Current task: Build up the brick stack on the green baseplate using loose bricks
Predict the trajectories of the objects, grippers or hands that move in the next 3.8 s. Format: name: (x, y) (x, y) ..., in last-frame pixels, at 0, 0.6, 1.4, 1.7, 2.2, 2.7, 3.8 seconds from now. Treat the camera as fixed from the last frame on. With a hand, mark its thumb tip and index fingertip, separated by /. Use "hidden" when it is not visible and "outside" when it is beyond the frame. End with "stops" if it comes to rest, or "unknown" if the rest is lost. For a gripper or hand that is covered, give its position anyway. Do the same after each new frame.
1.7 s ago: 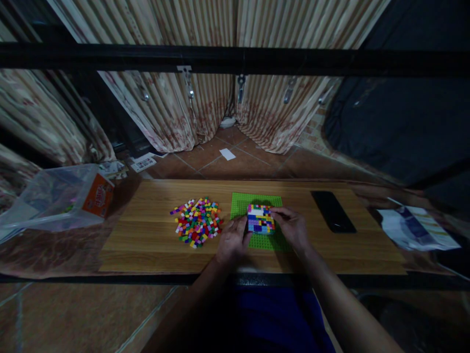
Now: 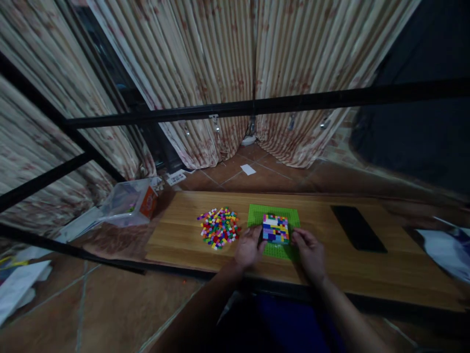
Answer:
small purple brick: hidden hidden hidden (251, 246) (260, 258) (283, 242) (265, 221)
left hand: (264, 242)/(264, 228) (205, 222)/(205, 214) (215, 233)/(213, 221) (249, 249)/(248, 232) (258, 262)/(256, 247) (264, 258)/(265, 247) (259, 257)/(262, 247)
right hand: (292, 233)/(291, 230) (292, 238)/(291, 236) (292, 237)/(292, 235) (261, 252)/(256, 243) (263, 259)/(258, 258) (286, 245)/(282, 242) (266, 220)/(266, 222)

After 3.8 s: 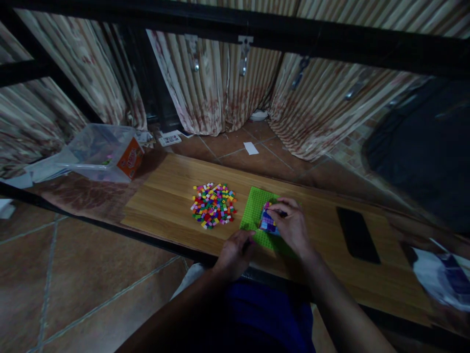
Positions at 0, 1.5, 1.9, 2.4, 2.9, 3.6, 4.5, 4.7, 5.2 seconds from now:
small magenta brick: hidden (250, 238) (250, 237) (249, 239) (273, 219) (270, 211) stops
left hand: (252, 246)/(257, 236) (248, 243)/(252, 231) (251, 241)/(249, 228) (252, 242)/(249, 231) stops
right hand: (270, 209)/(268, 210) (276, 213)/(272, 211) (254, 240)/(249, 233) (253, 240)/(248, 237) (275, 226)/(270, 220) (272, 210)/(271, 213) (272, 211)/(270, 213) stops

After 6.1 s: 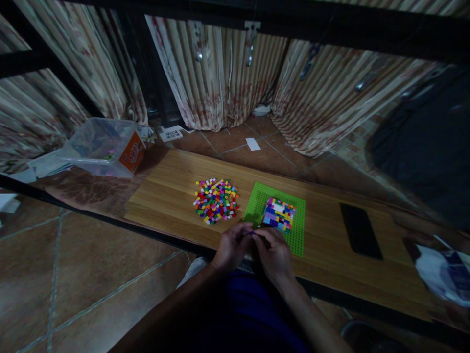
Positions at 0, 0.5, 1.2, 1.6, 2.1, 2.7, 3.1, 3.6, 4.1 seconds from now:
small purple brick: (252, 232) (283, 209) (276, 207) (277, 208) (277, 209) hidden hidden hidden hidden
left hand: (252, 237)/(252, 226) (252, 237)/(254, 230) (253, 237)/(255, 230) (253, 238)/(256, 231) (253, 238)/(256, 234) (241, 242)/(246, 234) (206, 229)/(205, 213) (211, 223)/(210, 208) (210, 223)/(211, 209)
right hand: (255, 235)/(251, 234) (284, 213)/(281, 211) (278, 210)/(277, 208) (279, 212)/(276, 209) (279, 216)/(274, 209) (269, 219)/(264, 212) (234, 222)/(230, 225) (230, 205)/(231, 204) (226, 206)/(226, 202)

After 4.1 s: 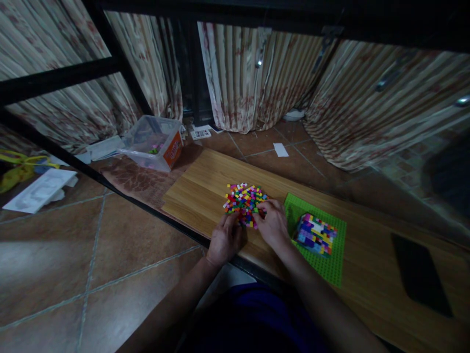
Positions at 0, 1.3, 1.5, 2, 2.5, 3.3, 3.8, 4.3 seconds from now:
small lime green brick: hidden (291, 243) (297, 243) (322, 230) (314, 226) (314, 226) hidden hidden
left hand: (240, 227)/(242, 213) (295, 246)/(292, 245) (298, 245)/(295, 246) (287, 246)/(286, 245) (287, 247)/(288, 245) (287, 247)/(288, 243) (285, 244)/(288, 241) (289, 248)/(289, 245)
right hand: (256, 212)/(256, 208) (299, 247)/(288, 245) (305, 250)/(293, 245) (325, 231)/(320, 230) (317, 226)/(317, 226) (315, 225)/(316, 223) (297, 244)/(293, 237) (292, 246)/(288, 242)

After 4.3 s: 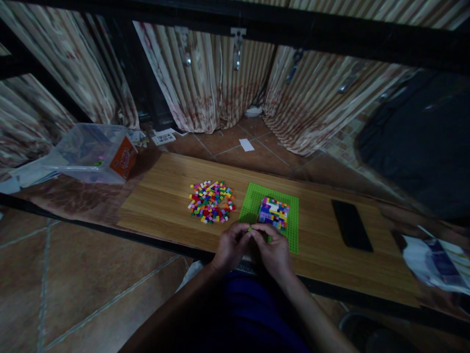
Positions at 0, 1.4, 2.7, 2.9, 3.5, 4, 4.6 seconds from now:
small light green brick: (250, 230) (279, 205) hidden hidden hidden hidden hidden
small dark green brick: hidden hidden hidden hidden (252, 228) (286, 211) (281, 208)
right hand: (254, 231)/(250, 228) (281, 208)/(279, 204) (290, 208)/(287, 201) (286, 220)/(282, 213) (256, 232)/(252, 230) (287, 214)/(283, 212) (284, 210)/(280, 209)

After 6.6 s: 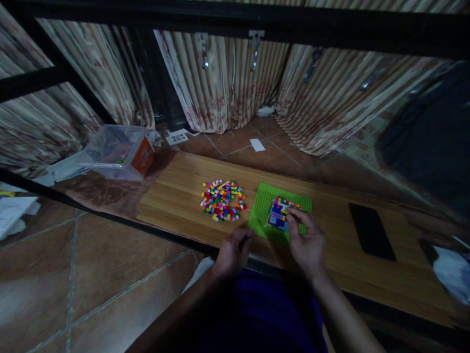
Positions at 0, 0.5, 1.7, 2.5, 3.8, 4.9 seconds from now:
small red brick: (245, 207) (245, 206) hidden (299, 210) (298, 206) hidden
left hand: (251, 240)/(256, 236) (228, 231)/(231, 222) (263, 244)/(261, 243) (259, 234)/(256, 234) (256, 236)/(254, 233) unknown
right hand: (290, 219)/(285, 211) (245, 210)/(242, 204) (263, 247)/(252, 239) (301, 213)/(295, 211) (297, 207)/(298, 207) unknown

